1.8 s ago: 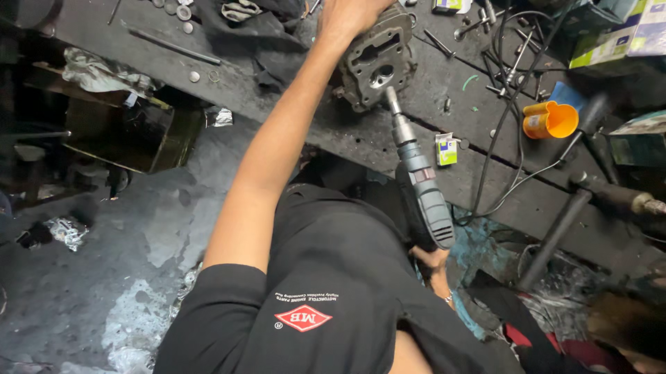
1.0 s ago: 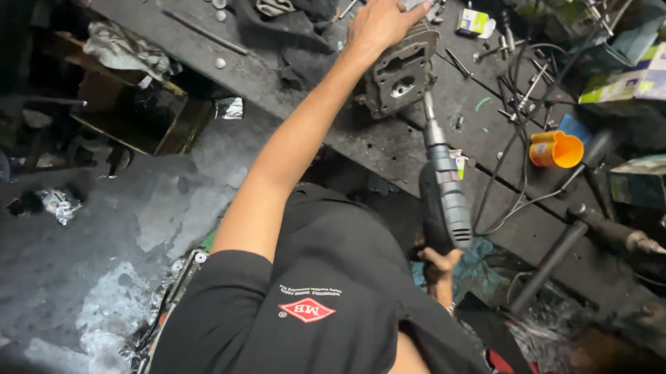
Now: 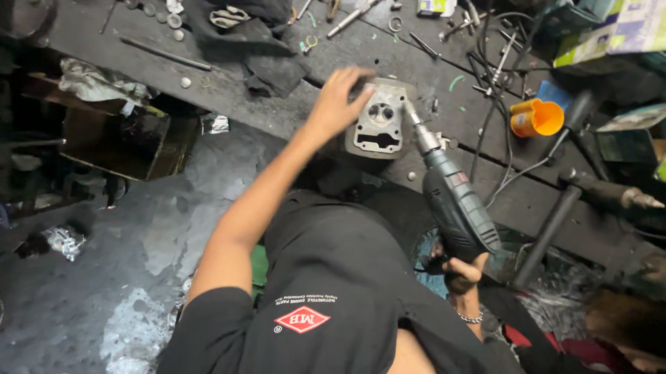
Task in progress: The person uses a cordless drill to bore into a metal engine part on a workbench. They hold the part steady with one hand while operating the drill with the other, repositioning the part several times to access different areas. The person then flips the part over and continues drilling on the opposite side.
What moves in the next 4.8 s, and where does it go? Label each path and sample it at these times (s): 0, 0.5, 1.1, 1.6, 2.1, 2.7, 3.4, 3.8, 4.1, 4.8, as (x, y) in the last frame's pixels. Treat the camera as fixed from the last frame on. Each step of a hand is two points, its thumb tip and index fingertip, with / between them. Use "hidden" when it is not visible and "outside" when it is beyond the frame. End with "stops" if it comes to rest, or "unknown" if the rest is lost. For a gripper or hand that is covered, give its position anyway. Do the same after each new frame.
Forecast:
metal engine cylinder head: (380, 118) (383, 68) (369, 52) (373, 47) (373, 52) (375, 48) (373, 50) stops
dark grey power drill: (456, 195) (445, 208) (417, 163) (420, 166) (424, 166) (427, 163) (433, 177) (420, 173) (418, 170) (449, 189)
left hand: (369, 92)/(367, 78) (396, 62)/(369, 63) (393, 25)/(370, 23) (392, 20)/(370, 18) (392, 25)/(372, 20) (394, 26)/(375, 18) (392, 27)/(370, 24) (395, 33)/(375, 25) stops
right hand: (454, 262)/(451, 232) (441, 280)/(436, 256) (409, 230)/(406, 214) (415, 229)/(408, 214) (422, 227)/(415, 205) (420, 226)/(417, 208) (423, 241)/(419, 219) (411, 235)/(406, 216) (410, 232)/(407, 208) (433, 249)/(430, 242)

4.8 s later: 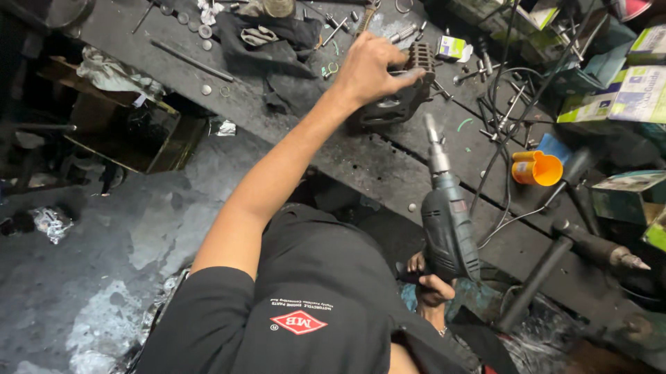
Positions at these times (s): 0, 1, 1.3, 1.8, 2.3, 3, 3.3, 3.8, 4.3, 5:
metal engine cylinder head: (395, 89) (396, 82) (399, 84) (397, 82) (396, 78) (388, 106) (395, 125) stops
dark grey power drill: (448, 222) (429, 208) (420, 202) (416, 201) (416, 196) (448, 219) (429, 223) (434, 214) (444, 213) (454, 210)
left hand: (421, 76)/(404, 63) (414, 71)/(392, 64) (416, 76)/(392, 71) (416, 69)/(396, 60) (415, 66)/(395, 55) (361, 87)/(359, 104) (361, 155)/(349, 137) (433, 253)/(445, 208) (451, 241)/(453, 199) (451, 243)/(461, 203)
right hand: (427, 280)/(425, 272) (413, 268)/(410, 257) (407, 266)/(403, 257) (405, 258)/(400, 252) (404, 258)/(400, 247) (422, 285)/(416, 271) (423, 283)/(417, 262) (428, 282)/(440, 250) (446, 283)/(449, 254) (457, 284)/(468, 254)

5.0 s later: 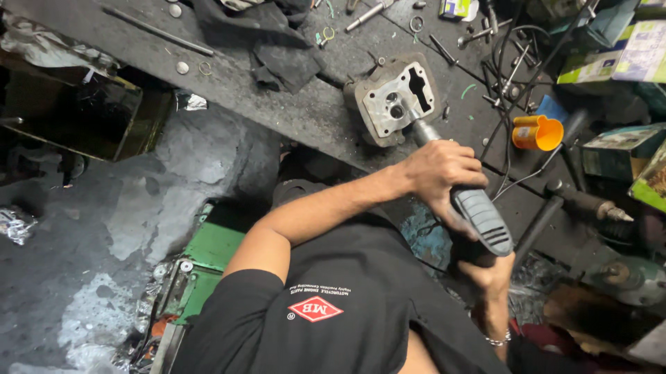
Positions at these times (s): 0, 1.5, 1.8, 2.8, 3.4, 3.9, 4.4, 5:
metal engine cylinder head: (396, 101) (397, 102) (399, 101) (396, 110) (382, 105) (383, 145) (380, 137) (376, 128)
dark grey power drill: (461, 191) (483, 68) (455, 160) (441, 238) (388, 219) (382, 255) (384, 246) (381, 233)
left hand: (465, 229)/(473, 187) (379, 159)/(360, 83) (376, 154)/(363, 76) (419, 85)/(411, 63) (410, 81)/(396, 69) (406, 122)/(398, 111) (403, 117)/(394, 106) (401, 109)/(389, 94)
right hand: (464, 262)/(474, 231) (550, 93)/(501, 46) (522, 203)/(485, 131) (434, 289)/(443, 262) (395, 249)/(399, 229) (373, 289)/(396, 270) (376, 276)/(397, 258) (376, 258)/(396, 241)

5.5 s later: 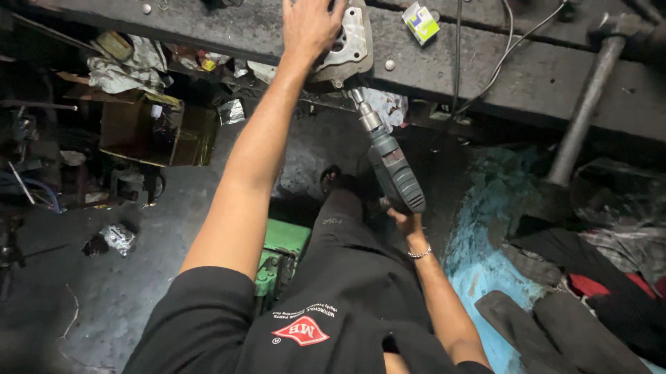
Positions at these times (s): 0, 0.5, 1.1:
dark grey power drill: (393, 166) (401, 157) (404, 151)
right hand: (389, 210)/(387, 197) (406, 204)/(396, 198) (409, 213)/(397, 194)

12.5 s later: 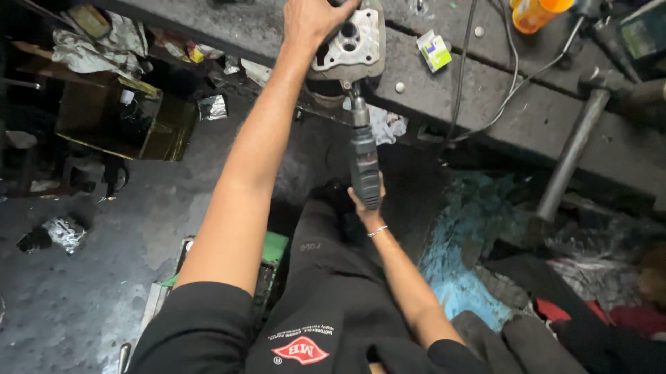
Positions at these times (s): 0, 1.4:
right hand: (348, 187)/(369, 168) (361, 196)/(379, 171)

